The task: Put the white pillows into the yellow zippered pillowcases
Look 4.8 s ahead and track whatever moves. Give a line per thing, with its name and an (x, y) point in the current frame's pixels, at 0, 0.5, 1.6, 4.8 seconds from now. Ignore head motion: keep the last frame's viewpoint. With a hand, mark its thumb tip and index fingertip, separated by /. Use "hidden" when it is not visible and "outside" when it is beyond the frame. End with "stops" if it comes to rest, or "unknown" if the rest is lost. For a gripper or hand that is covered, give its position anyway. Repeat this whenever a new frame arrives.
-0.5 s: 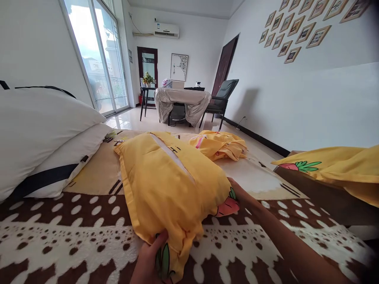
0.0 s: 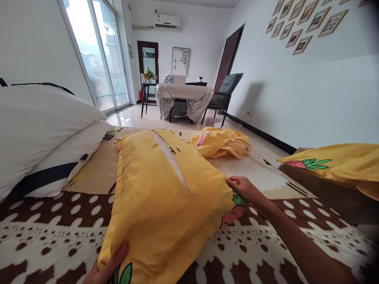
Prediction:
white pillow in yellow zippered pillowcase: (166, 201) (167, 201) (168, 200) (158, 177)
left hand: (125, 239)/(123, 237) (125, 248)/(123, 240) (132, 227)/(130, 228) (146, 116)/(138, 126)
right hand: (223, 181)/(223, 186) (229, 185)/(222, 195) (224, 186)/(216, 190) (185, 183)/(182, 173)

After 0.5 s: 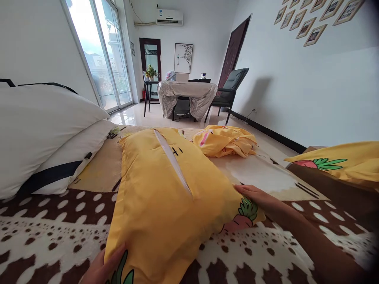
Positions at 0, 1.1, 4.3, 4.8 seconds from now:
white pillow in yellow zippered pillowcase: (169, 201) (170, 201) (159, 177) (181, 126)
left hand: (128, 248)/(126, 239) (134, 227)/(133, 228) (146, 115)/(139, 126) unknown
right hand: (233, 186)/(226, 195) (228, 187)/(220, 190) (187, 183)/(184, 173) (152, 208)/(146, 186)

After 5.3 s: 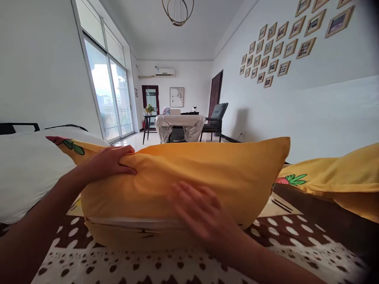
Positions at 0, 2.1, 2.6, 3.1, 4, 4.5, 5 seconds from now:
white pillow in yellow zippered pillowcase: (175, 189) (149, 191) (159, 190) (157, 218) (165, 221) (163, 226) (163, 217)
right hand: (183, 218)/(171, 201) (200, 201)/(194, 190) (223, 178)/(216, 172) (210, 164)/(206, 165) (186, 181)/(191, 187) (182, 190)/(188, 187) (196, 180)/(200, 189)

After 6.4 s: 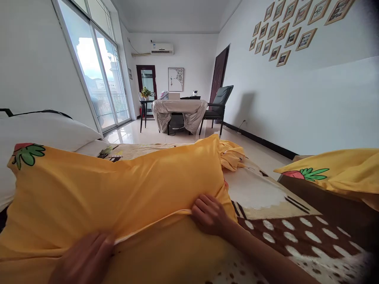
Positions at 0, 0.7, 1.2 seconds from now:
white pillow in yellow zippered pillowcase: (124, 213) (129, 214) (150, 227)
left hand: (103, 245)/(115, 244) (90, 245)/(98, 253) unknown
right hand: (194, 206)/(200, 215) (200, 197)/(207, 201) (196, 208)/(201, 210)

